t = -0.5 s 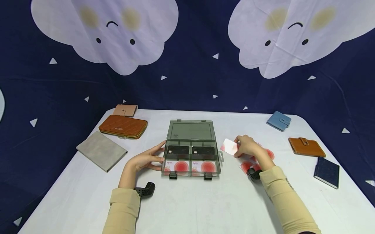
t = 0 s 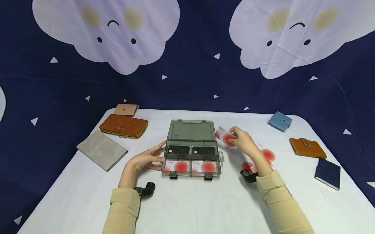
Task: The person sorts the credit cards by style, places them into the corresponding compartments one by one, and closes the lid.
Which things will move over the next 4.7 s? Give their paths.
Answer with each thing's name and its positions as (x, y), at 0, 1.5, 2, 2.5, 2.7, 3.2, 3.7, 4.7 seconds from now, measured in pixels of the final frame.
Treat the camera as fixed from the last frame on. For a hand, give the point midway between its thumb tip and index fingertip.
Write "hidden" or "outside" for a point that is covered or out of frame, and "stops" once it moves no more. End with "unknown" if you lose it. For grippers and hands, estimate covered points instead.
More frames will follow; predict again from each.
red and white card: (226, 138) (177, 166) stops
red and white card: (265, 153) (265, 153) (264, 153) (263, 153) (261, 153) (254, 148) (252, 141) (205, 166)
red and white card: (263, 170) (263, 170) (263, 170) (263, 170) (263, 170) (255, 160) (245, 157) (245, 157)
right hand: (229, 137) (191, 158) (243, 138) (273, 156) (271, 157) (263, 153) (263, 135) (213, 161)

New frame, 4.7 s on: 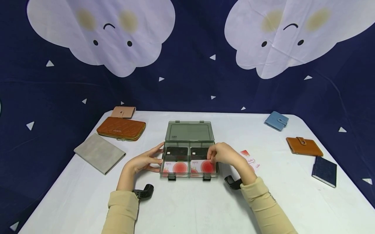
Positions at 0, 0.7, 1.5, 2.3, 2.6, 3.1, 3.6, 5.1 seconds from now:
red and white card: (243, 157) (243, 157) (241, 159) (233, 142) (206, 147) (176, 165) stops
red and white card: (252, 165) (252, 165) (252, 165) (252, 165) (252, 165) (252, 165) (252, 165) (245, 161)
right hand: (211, 161) (213, 159) (244, 160) (232, 136) (207, 139) (174, 159) (176, 162) (243, 164)

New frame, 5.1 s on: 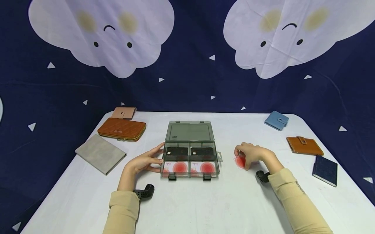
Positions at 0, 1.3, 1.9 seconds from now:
red and white card: (244, 161) (210, 149) hidden
right hand: (244, 163) (214, 143) unknown

